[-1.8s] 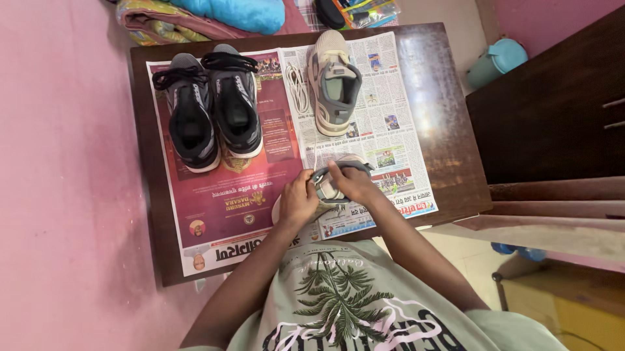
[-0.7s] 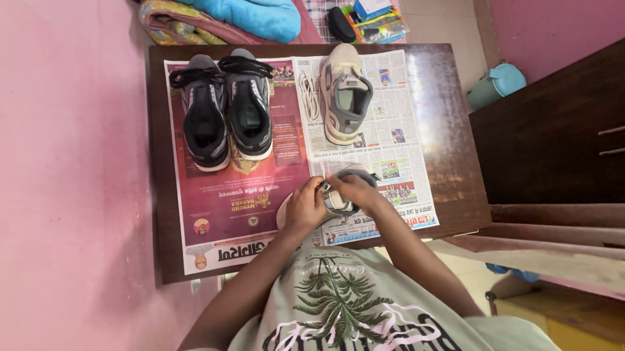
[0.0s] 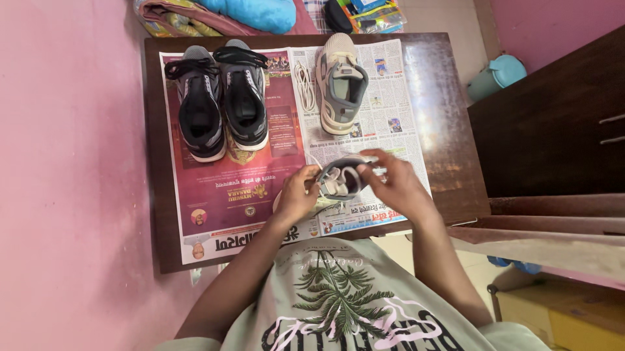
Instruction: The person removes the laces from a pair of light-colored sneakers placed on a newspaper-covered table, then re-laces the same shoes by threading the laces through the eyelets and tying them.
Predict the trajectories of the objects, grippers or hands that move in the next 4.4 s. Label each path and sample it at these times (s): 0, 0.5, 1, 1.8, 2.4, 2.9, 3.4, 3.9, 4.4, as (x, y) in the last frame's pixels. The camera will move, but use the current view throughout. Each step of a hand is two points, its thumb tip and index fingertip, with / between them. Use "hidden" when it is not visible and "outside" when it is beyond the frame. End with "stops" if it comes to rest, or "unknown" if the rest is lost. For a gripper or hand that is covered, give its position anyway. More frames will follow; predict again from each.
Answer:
white shoelace: (333, 182) (327, 184) (339, 187) (329, 192) (320, 187) (315, 193) (310, 193) (305, 194) (307, 188)
left hand: (318, 184)/(319, 170) (320, 181)/(320, 171) (316, 181)/(316, 171) (313, 179)/(314, 170) (317, 189)/(314, 180) (320, 199)/(317, 191) (305, 174)/(304, 180) (301, 175)/(305, 182) (304, 175)/(309, 169)
right hand: (363, 170)/(364, 156) (339, 191)/(343, 183) (376, 199)/(372, 195) (362, 196)/(362, 189) (335, 202)/(343, 187) (343, 178)/(331, 190) (336, 198)/(336, 188) (335, 202)/(339, 196) (337, 193)/(342, 191)

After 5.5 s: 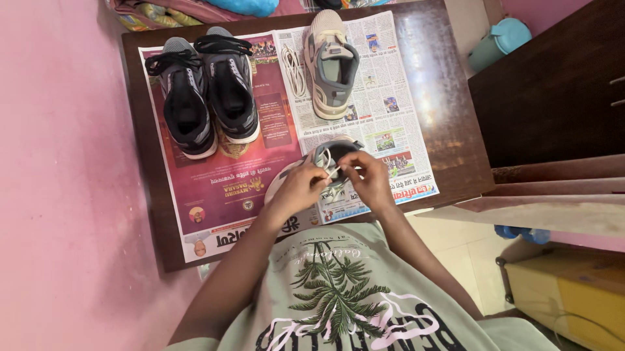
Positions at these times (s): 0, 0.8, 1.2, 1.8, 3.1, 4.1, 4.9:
white shoelace: (326, 171) (284, 163) (294, 161) (289, 168) (293, 174) (310, 181) (313, 175)
left hand: (329, 181)/(327, 179) (231, 141)/(242, 141) (305, 183)/(320, 171) (309, 185)/(317, 180) (314, 182)/(322, 173) (305, 170)/(305, 166) (319, 160)/(319, 150)
right hand: (343, 168)/(343, 161) (359, 172)/(364, 166) (333, 194)/(328, 182) (331, 201)/(331, 199) (330, 221)/(326, 189) (327, 203)/(331, 192) (340, 168)/(340, 167)

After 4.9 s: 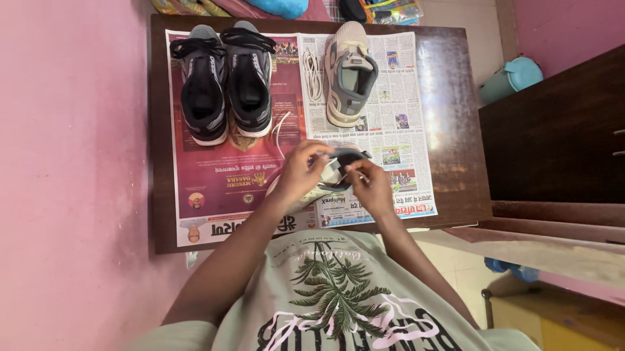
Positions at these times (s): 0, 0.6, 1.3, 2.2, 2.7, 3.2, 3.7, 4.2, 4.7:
white shoelace: (320, 174) (332, 160) (312, 173) (335, 173) (328, 171) (305, 172) (278, 177) (295, 178) (287, 185)
left hand: (329, 159)/(331, 150) (314, 165)/(317, 154) (303, 173)/(306, 162) (301, 149)/(296, 138) (312, 172)/(310, 170) (283, 155)/(292, 162) (206, 163)/(211, 176) (284, 169)/(281, 150) (249, 157)/(250, 160)
right hand: (348, 170)/(348, 170) (411, 138)/(408, 135) (381, 149)/(388, 134) (399, 149)/(394, 146) (388, 159)/(393, 147) (319, 181)/(326, 162) (316, 180)/(326, 159) (316, 181)/(321, 168) (316, 187)/(321, 178)

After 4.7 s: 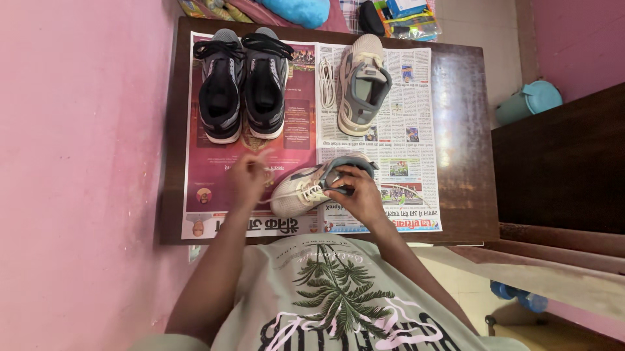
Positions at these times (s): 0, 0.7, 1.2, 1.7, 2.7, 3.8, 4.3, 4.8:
white shoelace: (298, 190) (274, 177) (298, 186) (304, 184) (304, 187) (300, 185) (293, 184) (291, 185)
left hand: (264, 160)/(264, 162) (319, 193)/(319, 188) (314, 199)/(309, 197) (303, 174)/(306, 177) (319, 207)/(316, 186) (294, 193)/(297, 178) (273, 178)/(272, 179) (265, 179)/(260, 166)

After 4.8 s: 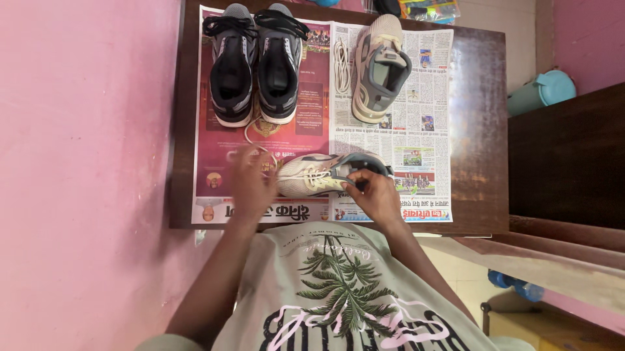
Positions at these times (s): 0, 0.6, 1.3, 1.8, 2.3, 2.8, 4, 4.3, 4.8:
white shoelace: (303, 175) (309, 169) (332, 173) (328, 170) (341, 168) (343, 170) (326, 174) (323, 172) (317, 173)
left hand: (277, 168)/(272, 154) (324, 182)/(317, 181) (278, 147)/(267, 135) (311, 186)/(305, 186) (307, 154)/(309, 151) (327, 179)/(321, 177) (317, 169)/(317, 174) (314, 161)/(317, 165) (300, 157)/(309, 167)
right hand: (345, 186)/(351, 180) (329, 189)/(335, 175) (456, 130)/(447, 130) (385, 158)/(387, 145) (436, 126)/(437, 116) (410, 148)/(427, 133) (341, 168)/(335, 160) stops

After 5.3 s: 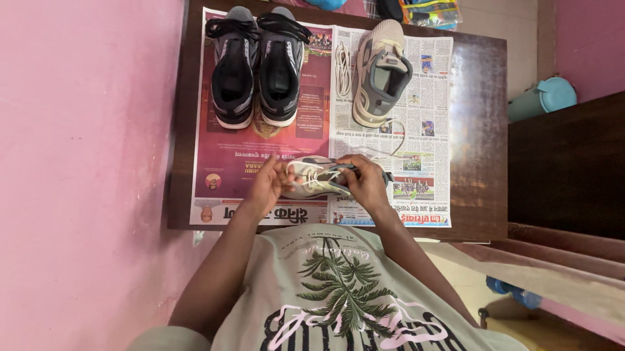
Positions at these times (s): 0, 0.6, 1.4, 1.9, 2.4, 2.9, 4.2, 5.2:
white shoelace: (314, 177) (308, 175) (302, 176) (299, 176) (295, 174) (297, 174) (314, 176) (314, 172)
left hand: (273, 152)/(290, 171) (252, 148)/(262, 171) (237, 154)/(245, 170) (234, 155)/(245, 173) (196, 158)/(213, 165) (225, 159)/(229, 164) (316, 166)/(317, 163) (311, 165)/(311, 161)
right hand: (343, 170)/(338, 163) (343, 170)/(338, 163) (341, 168)/(337, 161) (340, 168)/(337, 161) (340, 168)/(337, 161) (339, 168)/(337, 160) (325, 181)/(324, 166) (321, 176)/(320, 164)

